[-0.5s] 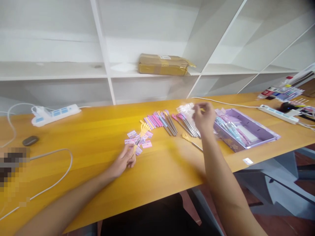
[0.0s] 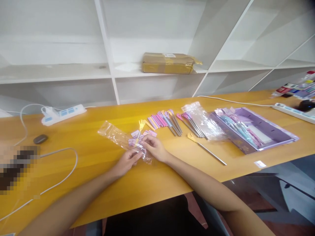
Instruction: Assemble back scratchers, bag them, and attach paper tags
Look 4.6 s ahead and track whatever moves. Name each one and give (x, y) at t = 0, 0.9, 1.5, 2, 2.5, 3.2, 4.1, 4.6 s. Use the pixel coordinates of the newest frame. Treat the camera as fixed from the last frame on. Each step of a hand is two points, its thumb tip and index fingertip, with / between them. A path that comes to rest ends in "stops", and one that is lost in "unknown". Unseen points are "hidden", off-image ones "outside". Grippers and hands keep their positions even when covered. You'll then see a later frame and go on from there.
yellow back scratcher with yellow handle: (138, 136) (156, 124) (145, 132) (141, 141) (146, 136) (145, 137) (141, 143) (134, 141)
clear plastic bag: (123, 140) (111, 138) (103, 136) (103, 138) (106, 137) (110, 137) (109, 134) (107, 133)
right hand: (140, 142)/(142, 145) (156, 127)/(154, 133) (146, 141)/(144, 142) (149, 139)/(153, 147) (152, 136)/(154, 134) (151, 138)/(153, 137) (147, 145)/(148, 143) (145, 148)/(147, 148)

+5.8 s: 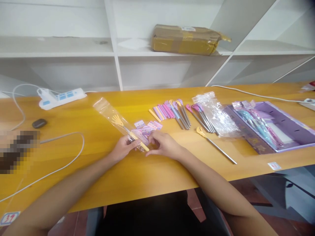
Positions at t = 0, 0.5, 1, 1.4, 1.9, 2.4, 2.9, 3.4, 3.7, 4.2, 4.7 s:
yellow back scratcher with yellow handle: (130, 133) (130, 129) (132, 127) (129, 124) (128, 125) (131, 125) (132, 126) (131, 128) (130, 126) (131, 128) (132, 129)
clear plastic bag: (121, 125) (127, 123) (129, 122) (129, 128) (127, 127) (129, 123) (129, 124) (128, 123) (128, 124) stops
left hand: (141, 141)/(140, 143) (145, 152)/(145, 149) (145, 151)/(143, 150) (142, 143)/(142, 143) (139, 138)/(140, 135) (141, 141)/(142, 140) (142, 142)/(143, 142) (145, 151)/(144, 144) (144, 147)/(143, 137) (143, 145)/(142, 142) (144, 148)/(144, 142)
right hand: (145, 156)/(151, 144) (145, 154)/(145, 144) (144, 150)/(145, 143) (152, 144)/(147, 140) (146, 152)/(145, 152) (145, 153)/(144, 151) (145, 156)/(143, 155) (145, 147)/(146, 145) (145, 145)/(151, 147) (146, 140)/(152, 146) (147, 142)/(152, 146)

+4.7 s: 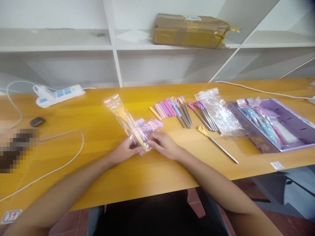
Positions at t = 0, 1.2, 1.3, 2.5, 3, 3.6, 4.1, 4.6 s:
yellow back scratcher with yellow handle: (132, 128) (136, 152) (136, 154) (142, 178) (143, 177) (143, 179) (145, 179) (146, 180)
clear plastic bag: (129, 125) (135, 148) (135, 149) (142, 176) (143, 176) (143, 178) (145, 178) (146, 179)
pink and purple paper tag: hidden hidden hidden (151, 130) (151, 128) (147, 132) (146, 134) (144, 134)
left hand: (145, 147)/(144, 141) (129, 128)/(130, 126) (130, 128)/(130, 127) (136, 133)/(137, 139) (134, 132)/(136, 138) (137, 133)/(140, 138) (139, 136)/(142, 140) (137, 136)/(142, 141)
right hand: (147, 141)/(153, 145) (145, 160)/(156, 160) (146, 149)/(156, 152) (152, 132)/(149, 125) (155, 126)/(156, 126) (151, 133)/(154, 131) (151, 135)/(150, 132) (151, 134)/(149, 132)

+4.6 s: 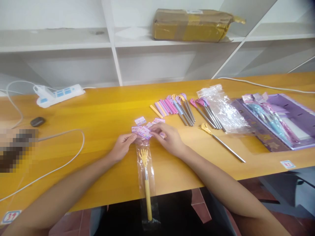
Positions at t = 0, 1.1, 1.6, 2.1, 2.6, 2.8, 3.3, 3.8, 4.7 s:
pink and purple paper tag: (144, 132) (142, 142) (141, 142) (147, 140) (144, 137) (143, 138) (145, 138) (144, 136) (143, 137)
left hand: (137, 135)/(142, 140) (137, 134)/(143, 137) (136, 133)/(142, 137) (146, 144)/(147, 141) (145, 142)/(144, 143) (146, 145)/(145, 144) (144, 141)/(144, 143) stops
right hand: (151, 133)/(149, 130) (150, 141)/(144, 140) (150, 141)/(145, 138) (152, 131)/(152, 134) (149, 141)/(147, 140) (150, 141)/(148, 141) (146, 140)/(148, 132) (147, 138)/(146, 130) (148, 139)/(145, 131)

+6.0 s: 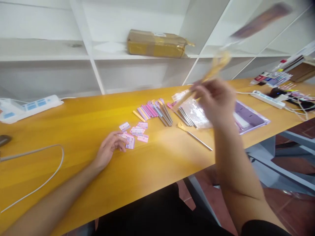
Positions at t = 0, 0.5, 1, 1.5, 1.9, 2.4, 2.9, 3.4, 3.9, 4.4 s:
yellow back scratcher with yellow handle: (201, 83) (220, 105) (228, 115) (226, 114) stops
clear plastic bag: (219, 63) (223, 98) (225, 112) (223, 111) stops
pink and purple paper tag: (261, 22) (225, 80) (214, 98) (213, 97) stops
metal rod with purple claw: hidden hidden hidden hidden hidden hidden (165, 110) (164, 109) (141, 114) (139, 112)
left hand: (116, 136)/(123, 135) (118, 137)/(124, 137) (120, 138)/(125, 138) (120, 139)/(125, 140) (121, 139)/(125, 142) stops

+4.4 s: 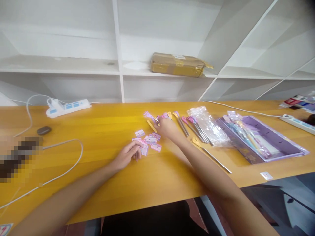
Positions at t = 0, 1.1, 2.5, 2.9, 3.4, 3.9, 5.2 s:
metal rod with purple claw: (156, 121) (164, 134) (166, 136) (165, 137) (166, 134) (166, 131) (162, 137)
left hand: (139, 145)/(142, 148) (143, 148)/(140, 154) (146, 153)/(142, 159) (146, 153)/(143, 158) (142, 148)/(144, 149) (142, 147)/(144, 144) (143, 150)/(139, 150)
right hand: (153, 124)/(157, 126) (163, 128)/(156, 136) (162, 134)/(157, 143) (174, 127)/(161, 134) (182, 117)/(178, 123) (178, 117)/(178, 122) (177, 120)/(168, 129)

